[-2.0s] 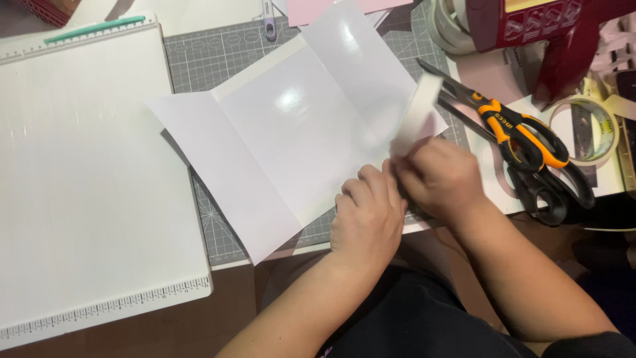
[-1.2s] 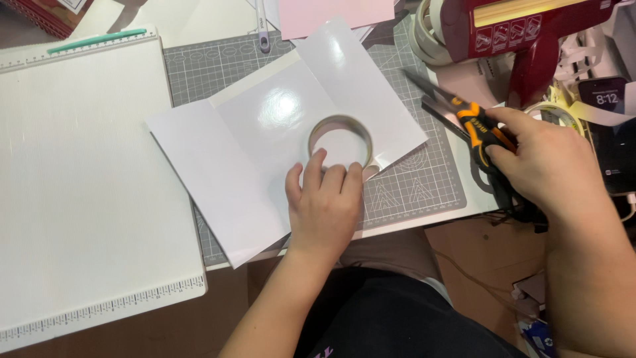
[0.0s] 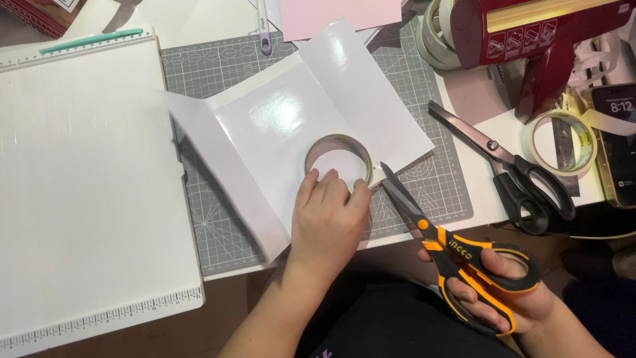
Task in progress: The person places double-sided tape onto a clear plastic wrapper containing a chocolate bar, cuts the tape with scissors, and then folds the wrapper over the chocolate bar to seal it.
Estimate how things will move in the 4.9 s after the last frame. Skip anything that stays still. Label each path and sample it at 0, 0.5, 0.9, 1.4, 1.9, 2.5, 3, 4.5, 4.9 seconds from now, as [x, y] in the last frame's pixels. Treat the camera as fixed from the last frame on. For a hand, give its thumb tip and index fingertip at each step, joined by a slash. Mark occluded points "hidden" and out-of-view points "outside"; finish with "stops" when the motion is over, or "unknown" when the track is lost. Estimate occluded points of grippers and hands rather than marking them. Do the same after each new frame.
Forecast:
glossy printed paper wrapper: [293, 144] [292, 143] [292, 146] [294, 144] [303, 142] [303, 142] [291, 151] [344, 174] [322, 158]
double-sided tape roll: [338, 166] [328, 167] [328, 167] [333, 169] [350, 167] [483, 133] [503, 128] stops
orange and black scissors: [455, 249] [462, 252] [524, 203] [519, 158] [495, 145] [494, 160] stops
left hand: [351, 186]/[357, 191] [358, 181]/[359, 175] [362, 183]/[373, 167] [369, 194]/[388, 172] [373, 195]/[391, 166] [320, 248]/[336, 218] [213, 233]/[224, 237] [253, 253]/[257, 205] [245, 248]/[220, 202]
right hand: [485, 250]/[425, 255] [493, 263]/[437, 252] [524, 242]/[527, 186] [533, 192]/[527, 147] [497, 179]/[503, 139] [489, 181]/[490, 158] [467, 209]/[484, 150] [422, 324]/[383, 272] [377, 296]/[355, 243]

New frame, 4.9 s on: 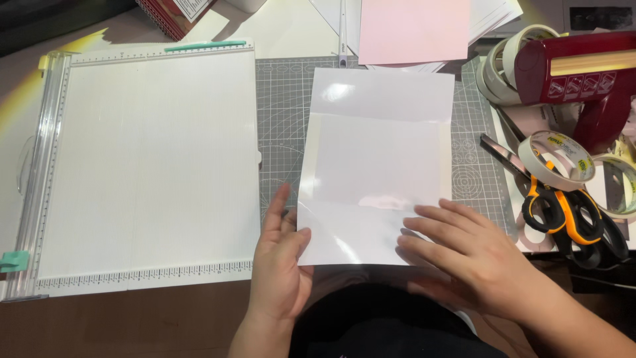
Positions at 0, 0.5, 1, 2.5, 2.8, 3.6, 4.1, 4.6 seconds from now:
glossy printed paper wrapper: [378, 167] [384, 153] [384, 167] [396, 171] [412, 204] [376, 198] [396, 206] [399, 228]
left hand: [305, 232]/[287, 190] [325, 224]/[330, 204] [308, 216]/[321, 217] [351, 247]/[353, 237] [342, 257]/[337, 224] [302, 264]/[285, 236] [324, 258]/[309, 222] [336, 307]/[350, 245]
right hand: [423, 292]/[408, 240] [453, 195]/[448, 179] [439, 279]/[425, 258] [348, 229]/[352, 228] [372, 171]/[373, 170] unknown

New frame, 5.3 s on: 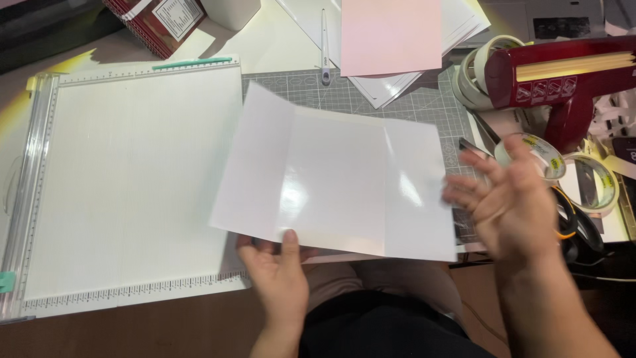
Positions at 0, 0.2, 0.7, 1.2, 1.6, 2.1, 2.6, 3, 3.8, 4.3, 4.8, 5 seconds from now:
glossy printed paper wrapper: [336, 179] [342, 179] [355, 185] [356, 189] [354, 182] [363, 168] [363, 169] [359, 169] [345, 169] stops
left hand: [287, 236]/[267, 240] [309, 240]/[246, 235] [323, 249]/[284, 214] [339, 274]/[286, 223] [334, 260]/[287, 221] [359, 211]/[345, 179] [381, 206]/[396, 170] [380, 216]/[397, 169] [378, 168]/[364, 111] [373, 177]/[380, 134] [373, 182]/[378, 152] [372, 183]/[378, 153]
right hand: [502, 161]/[503, 132] [439, 209]/[474, 160] [450, 255]/[478, 204] [452, 249]/[481, 200] [453, 220]/[463, 180] [452, 186]/[441, 156] [489, 171]/[454, 160] [442, 201]/[427, 188] [410, 211]/[406, 191] [403, 225]/[406, 191] stops

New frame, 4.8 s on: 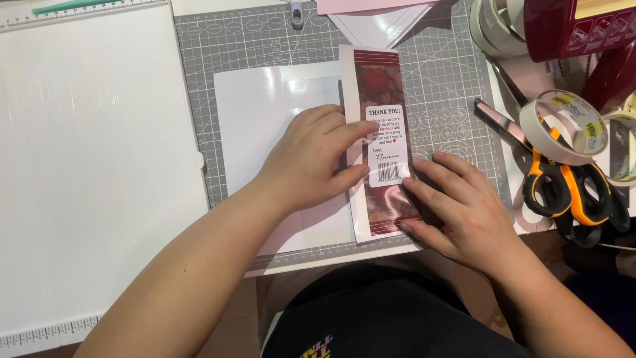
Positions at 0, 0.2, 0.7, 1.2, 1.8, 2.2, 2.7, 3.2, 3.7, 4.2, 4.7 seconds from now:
left hand: [365, 169]/[372, 130] [365, 170]/[372, 131] [365, 175]/[369, 135] [364, 205]/[364, 133] [364, 176]/[363, 125] [370, 165]/[371, 110] [380, 199]/[365, 107] [378, 201]/[363, 107] [379, 201]/[366, 106] [382, 199]/[367, 106] [333, 118]/[301, 55]
right hand: [402, 222]/[408, 180] [404, 222]/[408, 180] [403, 223]/[408, 181] [376, 229]/[389, 172] [383, 233]/[392, 169] [373, 210]/[399, 141] [378, 92]/[422, 76] [392, 45]/[425, 60] [401, 122]/[424, 123] [425, 224]/[443, 225] [357, 127]/[378, 76]

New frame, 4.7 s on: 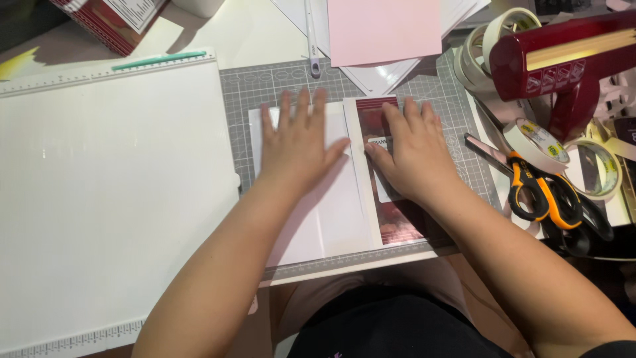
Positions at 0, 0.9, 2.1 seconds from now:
glossy printed paper wrapper: [336, 181] [343, 206] [346, 204]
left hand: [350, 144]/[323, 97] [359, 161]/[351, 113] [369, 166]/[364, 134]
right hand: [369, 152]/[384, 112] [347, 154]/[345, 119] [407, 262]/[407, 248]

